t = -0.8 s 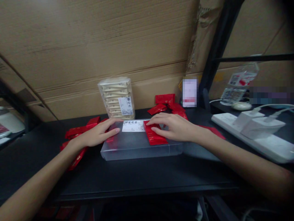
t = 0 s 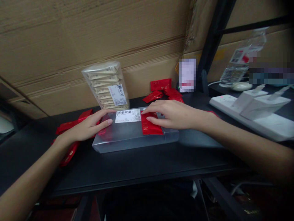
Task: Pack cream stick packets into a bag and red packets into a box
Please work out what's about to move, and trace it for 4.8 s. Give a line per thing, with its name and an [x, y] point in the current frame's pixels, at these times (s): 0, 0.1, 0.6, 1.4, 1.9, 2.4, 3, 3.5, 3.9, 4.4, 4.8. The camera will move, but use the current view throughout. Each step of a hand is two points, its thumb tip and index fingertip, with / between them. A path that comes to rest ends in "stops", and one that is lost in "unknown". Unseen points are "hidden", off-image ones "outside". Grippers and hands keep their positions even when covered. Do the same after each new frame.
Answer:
right hand: [149, 121]/[142, 118] [148, 121]/[141, 117] [148, 141]/[138, 115] [144, 139]/[137, 114] [144, 138]/[137, 115] [145, 138]/[137, 116] [146, 137]/[138, 116] [146, 137]/[139, 117] [148, 137]/[139, 116] [152, 137]/[143, 118] [148, 134]/[141, 117]

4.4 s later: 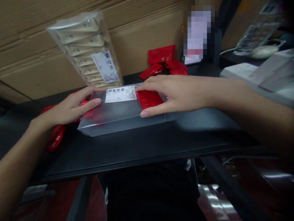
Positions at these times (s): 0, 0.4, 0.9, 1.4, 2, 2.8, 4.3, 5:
red packet: [150, 99] [146, 96] [140, 88] [134, 87] [133, 87] [133, 87] [139, 90] [146, 90]
left hand: [101, 103]/[105, 93] [98, 101]/[104, 92] [93, 102]/[100, 90] [89, 101]/[97, 90] [87, 102]/[95, 90] [86, 101]/[96, 89] [92, 101]/[99, 90] [95, 99]/[101, 89]
right hand: [145, 117]/[135, 94] [140, 114]/[132, 93] [133, 107]/[127, 88] [132, 110]/[122, 89] [132, 107]/[122, 86] [132, 107]/[123, 84] [136, 105]/[128, 88] [142, 104]/[135, 88]

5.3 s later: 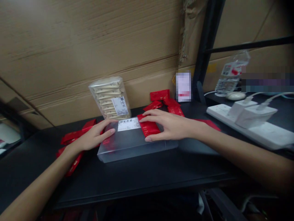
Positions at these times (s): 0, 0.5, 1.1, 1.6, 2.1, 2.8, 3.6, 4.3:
right hand: [147, 143]/[139, 122] [145, 141]/[137, 119] [144, 139]/[137, 119] [144, 137]/[137, 118] [145, 137]/[138, 118] [149, 135]/[142, 118] stops

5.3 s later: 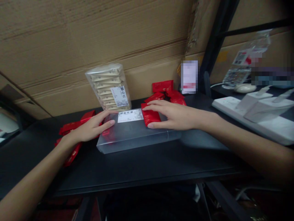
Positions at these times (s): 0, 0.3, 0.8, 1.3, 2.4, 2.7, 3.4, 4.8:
red packet: [151, 115] [151, 115] [152, 116] [152, 116] [149, 117] [148, 117] [149, 124] [172, 88]
left hand: [114, 123]/[119, 114] [114, 123]/[119, 114] [114, 123]/[118, 114] [114, 123]/[117, 118] [112, 120]/[115, 115] [110, 119]/[115, 117] [110, 119]/[117, 116] [110, 121]/[117, 115]
right hand: [150, 128]/[141, 111] [150, 128]/[141, 111] [151, 129]/[143, 112] [151, 128]/[144, 111] [147, 130]/[140, 112] [146, 130]/[140, 112] [150, 144]/[137, 118] [167, 92]/[177, 100]

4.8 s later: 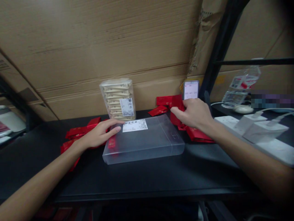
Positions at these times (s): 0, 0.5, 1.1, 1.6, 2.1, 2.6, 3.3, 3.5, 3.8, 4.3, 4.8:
clear plastic box with white label: [143, 140] [142, 140] [139, 133] [140, 135] [143, 141] [145, 142] [145, 148] [147, 143] [147, 136] [142, 141] [142, 140]
red packet: [178, 104] [169, 110] [157, 114] [152, 118] [140, 133] [131, 141] [122, 147] [130, 146] [121, 139] stops
left hand: [120, 129]/[126, 124] [119, 129]/[124, 124] [115, 124]/[122, 120] [114, 124]/[122, 121] [112, 127]/[125, 124] [115, 127]/[127, 124] [115, 128]/[127, 126] [118, 130]/[127, 125] [120, 134]/[127, 121] [119, 131]/[128, 124] [118, 132]/[127, 124]
right hand: [173, 107]/[181, 115] [168, 109]/[175, 119] [159, 118]/[161, 123] [158, 117]/[156, 117] [152, 133]/[146, 130] [144, 146]/[146, 141] [142, 154]/[130, 144] [150, 145]/[142, 145] [165, 118]/[163, 126] [166, 120]/[174, 117] [174, 120]/[174, 110]

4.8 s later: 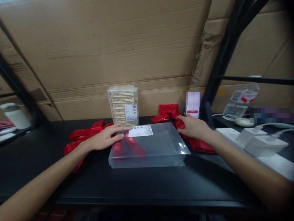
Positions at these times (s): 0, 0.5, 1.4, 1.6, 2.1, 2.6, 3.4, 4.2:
clear plastic box with white label: [147, 145] [144, 143] [140, 140] [139, 140] [140, 140] [139, 140] [141, 142] [141, 143]
red packet: [181, 126] [170, 117] [168, 120] [172, 123] [169, 120] [163, 128] [151, 145] [152, 143]
left hand: [124, 136]/[132, 129] [121, 132]/[129, 127] [119, 130]/[126, 126] [119, 130]/[126, 125] [119, 129]/[126, 125] [119, 130]/[125, 125] [120, 131]/[127, 127] [121, 131]/[128, 127]
right hand: [177, 128]/[177, 118] [173, 116]/[169, 113] [167, 125]/[163, 115] [168, 122]/[163, 113] [167, 118]/[165, 115] [160, 128]/[157, 127] [159, 145]/[150, 137] [159, 140]/[155, 138]

